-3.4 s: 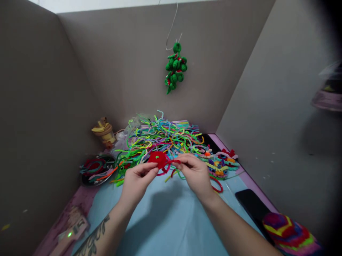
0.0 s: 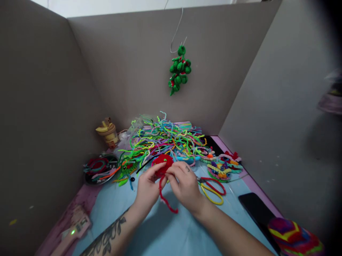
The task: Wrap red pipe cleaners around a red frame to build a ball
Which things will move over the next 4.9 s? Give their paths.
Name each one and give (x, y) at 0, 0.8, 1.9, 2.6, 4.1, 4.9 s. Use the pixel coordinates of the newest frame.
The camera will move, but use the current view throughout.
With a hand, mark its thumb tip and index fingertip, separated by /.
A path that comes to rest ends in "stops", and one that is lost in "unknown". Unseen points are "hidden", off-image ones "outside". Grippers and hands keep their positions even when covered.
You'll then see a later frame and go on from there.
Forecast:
red pipe cleaner ball frame: (162, 165) (162, 163) (161, 165) (164, 164) (167, 159) (163, 166)
left hand: (169, 177)/(167, 165) (165, 174)/(165, 166) (162, 170)/(163, 168) (163, 171)/(165, 168) (163, 172)/(164, 168) (164, 182)/(172, 178)
right hand: (170, 172)/(166, 174) (169, 169)/(169, 171) (173, 166)/(174, 168) (173, 163)/(173, 166) (170, 167)/(170, 168) (169, 169)/(172, 173)

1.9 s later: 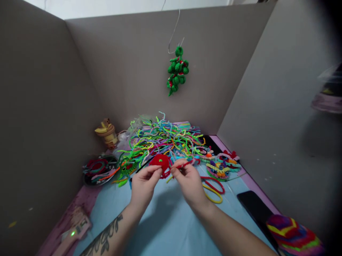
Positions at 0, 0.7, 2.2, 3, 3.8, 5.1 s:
red pipe cleaner ball frame: (160, 165) (163, 164) (166, 159) (163, 166) (157, 159) (169, 162)
left hand: (162, 170)/(162, 168) (162, 171)/(164, 168) (162, 172)/(163, 168) (163, 182)/(171, 178) (157, 164)/(149, 156) (169, 178)/(167, 167)
right hand: (172, 166)/(173, 168) (172, 163)/(172, 166) (169, 167)/(169, 168) (168, 169)/(171, 172) (171, 166)/(173, 161) (179, 159)/(176, 162)

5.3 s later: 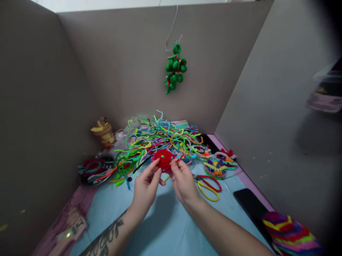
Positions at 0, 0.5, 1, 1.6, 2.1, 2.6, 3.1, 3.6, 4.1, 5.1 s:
red pipe cleaner ball frame: (163, 160) (160, 161) (156, 161) (160, 162) (146, 156) (153, 159) (158, 164) (161, 166) (158, 163) (154, 162)
left hand: (162, 171)/(160, 160) (159, 171)/(161, 167) (156, 170)/(158, 167) (163, 174)/(163, 167) (148, 163)/(146, 158) (154, 165)/(152, 160) (161, 171)/(161, 165) (161, 170)/(162, 164) (158, 167)/(155, 160) (161, 173)/(157, 162)
right hand: (173, 161)/(171, 165) (171, 163)/(170, 167) (167, 166)/(167, 166) (167, 165)/(164, 165) (172, 159)/(175, 157) (175, 162)/(171, 158) (175, 168)/(170, 169) (167, 171)/(167, 172) (162, 176)/(162, 176) (149, 201)/(149, 209)

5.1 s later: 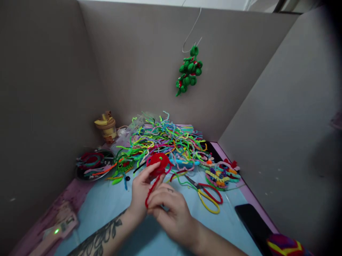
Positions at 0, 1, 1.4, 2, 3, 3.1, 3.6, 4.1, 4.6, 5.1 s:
red pipe cleaner ball frame: (159, 164) (164, 164) (165, 164) (158, 161) (164, 165) (164, 166) (173, 158) (160, 162) (152, 157) (158, 161)
left hand: (164, 177)/(161, 164) (160, 180)/(167, 170) (162, 181)/(170, 170) (160, 172)/(161, 163) (163, 171)/(160, 168) (163, 172)/(161, 169) (158, 170)/(158, 162) (161, 176)/(158, 177) (154, 164)/(148, 164) (156, 165)/(153, 163)
right hand: (150, 205)/(150, 214) (173, 171)/(175, 173) (172, 172)/(173, 175) (164, 181)/(166, 175) (178, 164)/(180, 166) (179, 163)/(180, 166) (185, 160)/(181, 161) (172, 171)/(169, 173) (183, 158)/(178, 158) (177, 168)/(174, 169)

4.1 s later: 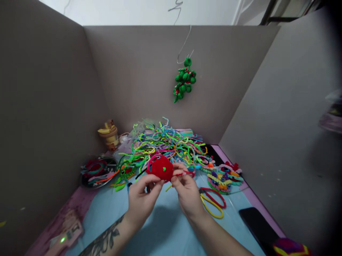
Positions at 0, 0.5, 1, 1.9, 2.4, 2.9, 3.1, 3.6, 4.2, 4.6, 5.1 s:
red pipe cleaner ball frame: (160, 167) (153, 162) (159, 166) (164, 171) (164, 170) (163, 169) (162, 169) (162, 167) (164, 168) stops
left hand: (162, 181)/(160, 182) (155, 169)/(150, 170) (157, 170)/(154, 168) (163, 174)/(161, 170) (165, 178)/(162, 172) (164, 176)/(161, 171) (163, 176)/(160, 171) (162, 174)/(159, 170) (166, 178)/(161, 172) (168, 182)/(164, 177) (167, 183)/(167, 180)
right hand: (172, 175)/(170, 177) (182, 163)/(178, 162) (177, 172)/(174, 174) (174, 175)/(174, 178) (161, 190)/(163, 168) (171, 176)/(175, 170) (170, 179)/(173, 184) (171, 179)/(171, 184) (173, 177)/(174, 178) stops

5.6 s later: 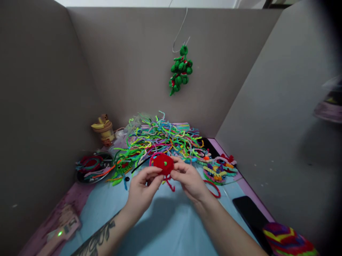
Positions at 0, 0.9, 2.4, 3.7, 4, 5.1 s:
left hand: (163, 177)/(162, 172) (158, 173)/(158, 170) (159, 172)/(156, 167) (162, 174)/(156, 170) (162, 178)/(156, 173) (158, 169)/(153, 165)
right hand: (169, 172)/(170, 175) (176, 166)/(175, 169) (168, 170)/(168, 171) (177, 171)/(170, 167) (174, 174)/(169, 168) (165, 177)/(164, 175)

